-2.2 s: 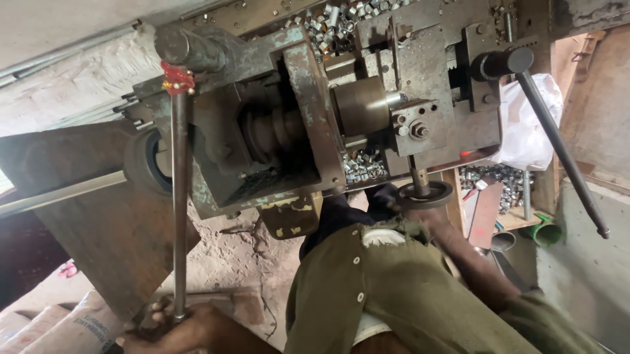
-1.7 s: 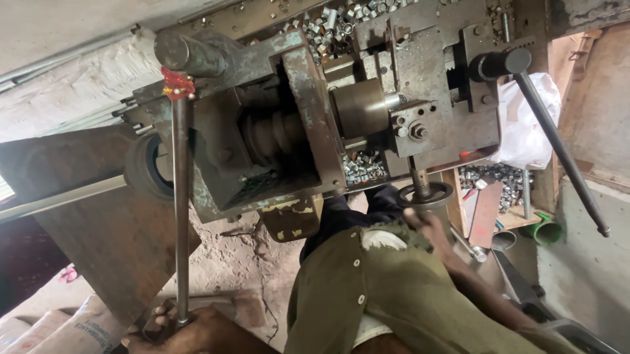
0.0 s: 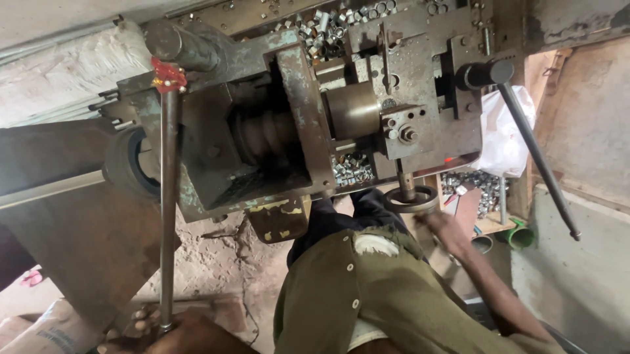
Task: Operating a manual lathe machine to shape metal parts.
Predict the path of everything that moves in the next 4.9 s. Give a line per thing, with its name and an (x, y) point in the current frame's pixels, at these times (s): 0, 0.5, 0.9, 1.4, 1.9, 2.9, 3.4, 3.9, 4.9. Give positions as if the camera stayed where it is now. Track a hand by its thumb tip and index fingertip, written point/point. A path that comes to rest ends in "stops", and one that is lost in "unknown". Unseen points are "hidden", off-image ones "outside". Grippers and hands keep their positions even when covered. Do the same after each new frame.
right hand: (421, 215)/(415, 222) (383, 203)/(384, 202) (406, 202)/(401, 197) (451, 195)/(427, 214) (457, 190)/(435, 214) (401, 215)/(400, 209) (402, 208)/(396, 198) (413, 205)/(407, 211) (432, 194)/(423, 211)

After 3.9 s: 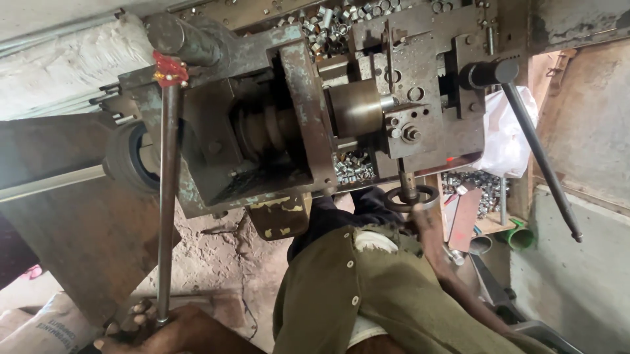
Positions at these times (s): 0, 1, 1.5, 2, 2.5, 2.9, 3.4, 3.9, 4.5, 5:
right hand: (412, 208)/(406, 214) (431, 197)/(422, 214) (416, 215)/(408, 217) (395, 206)/(392, 199) (397, 216)/(394, 209) (448, 198)/(426, 220) (453, 195)/(432, 217) (393, 206)/(395, 210) (399, 203)/(396, 202) (417, 205)/(417, 196)

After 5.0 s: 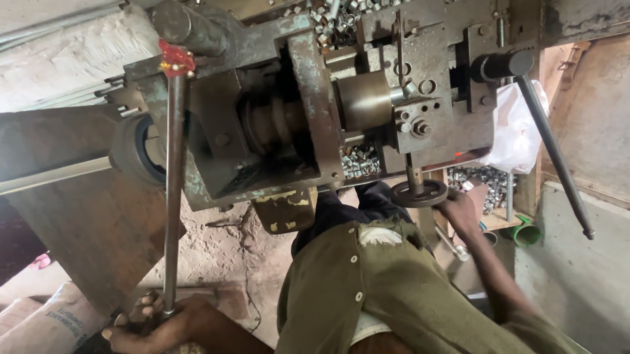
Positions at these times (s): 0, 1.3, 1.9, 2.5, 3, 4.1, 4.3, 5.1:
long steel lever with red cloth: (173, 190) (175, 190) (183, 186) (189, 182) (178, 191) (175, 190) (172, 190) (170, 187)
left hand: (126, 326)/(114, 321) (143, 312)/(111, 332) (140, 315)/(124, 323) (115, 328)/(133, 305) (121, 328)/(122, 318) (138, 312)/(116, 329) (137, 320)/(117, 328) (129, 313)/(109, 329)
right hand: (423, 201)/(424, 191) (457, 189)/(447, 205) (435, 201)/(431, 206) (410, 208)/(409, 203) (414, 205)/(410, 206) (450, 188)/(435, 209) (394, 197)/(398, 196) (394, 199)/(396, 191)

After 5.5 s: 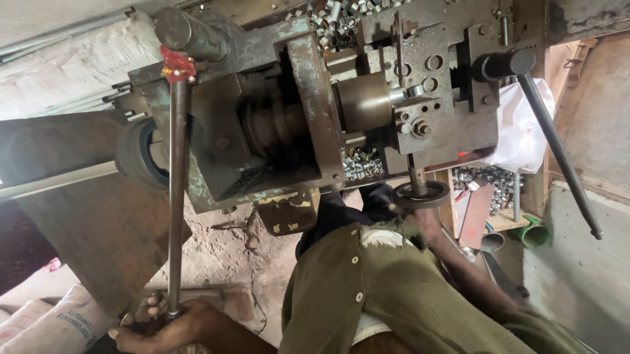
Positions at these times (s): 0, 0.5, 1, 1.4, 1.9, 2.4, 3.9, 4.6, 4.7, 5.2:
left hand: (145, 308)/(114, 329) (143, 318)/(117, 328) (147, 316)/(119, 330) (135, 332)/(112, 328) (159, 302)/(125, 336) (144, 309)/(115, 330) (146, 313)/(119, 332) (146, 313)/(119, 329) (148, 310)/(120, 330) (144, 318)/(119, 331)
right hand: (405, 212)/(405, 195) (461, 191)/(442, 214) (446, 195)/(435, 214) (429, 199)/(423, 200) (416, 202)/(408, 195) (404, 204)/(409, 196) (431, 201)/(424, 205) (414, 214)/(409, 206) (427, 207)/(424, 202) (451, 195)/(429, 214)

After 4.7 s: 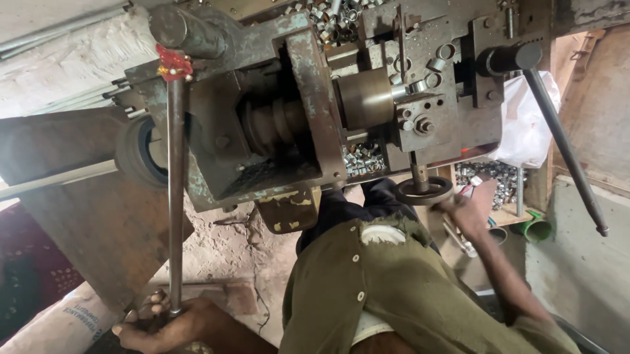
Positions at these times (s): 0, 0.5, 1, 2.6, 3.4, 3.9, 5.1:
left hand: (147, 307)/(119, 327) (143, 315)/(119, 328) (151, 308)/(118, 330) (147, 300)/(117, 330) (169, 298)/(116, 331) (160, 295)/(119, 332) (154, 304)/(117, 332)
right hand: (429, 202)/(426, 197) (453, 191)/(430, 209) (465, 186)/(448, 213) (414, 203)/(407, 198) (461, 187)/(441, 208) (467, 182)/(448, 208) (407, 203)/(401, 194)

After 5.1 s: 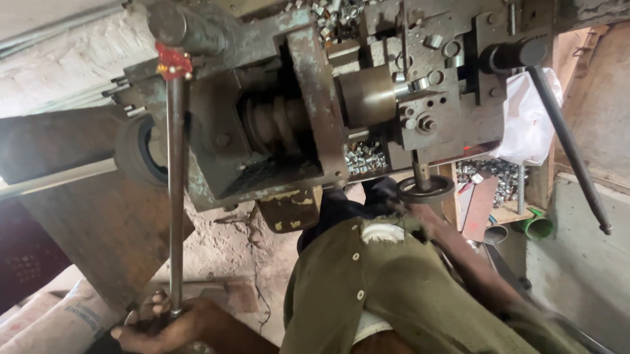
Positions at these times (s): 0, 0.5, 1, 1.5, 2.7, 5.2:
left hand: (154, 301)/(116, 330) (120, 333)/(126, 316) (147, 303)/(116, 331) (139, 313)/(118, 327) (152, 301)/(116, 328) unknown
right hand: (408, 199)/(402, 190) (417, 202)/(413, 201) (468, 182)/(444, 206) (473, 180)/(448, 204) (406, 202)/(402, 191) (415, 199)/(412, 202)

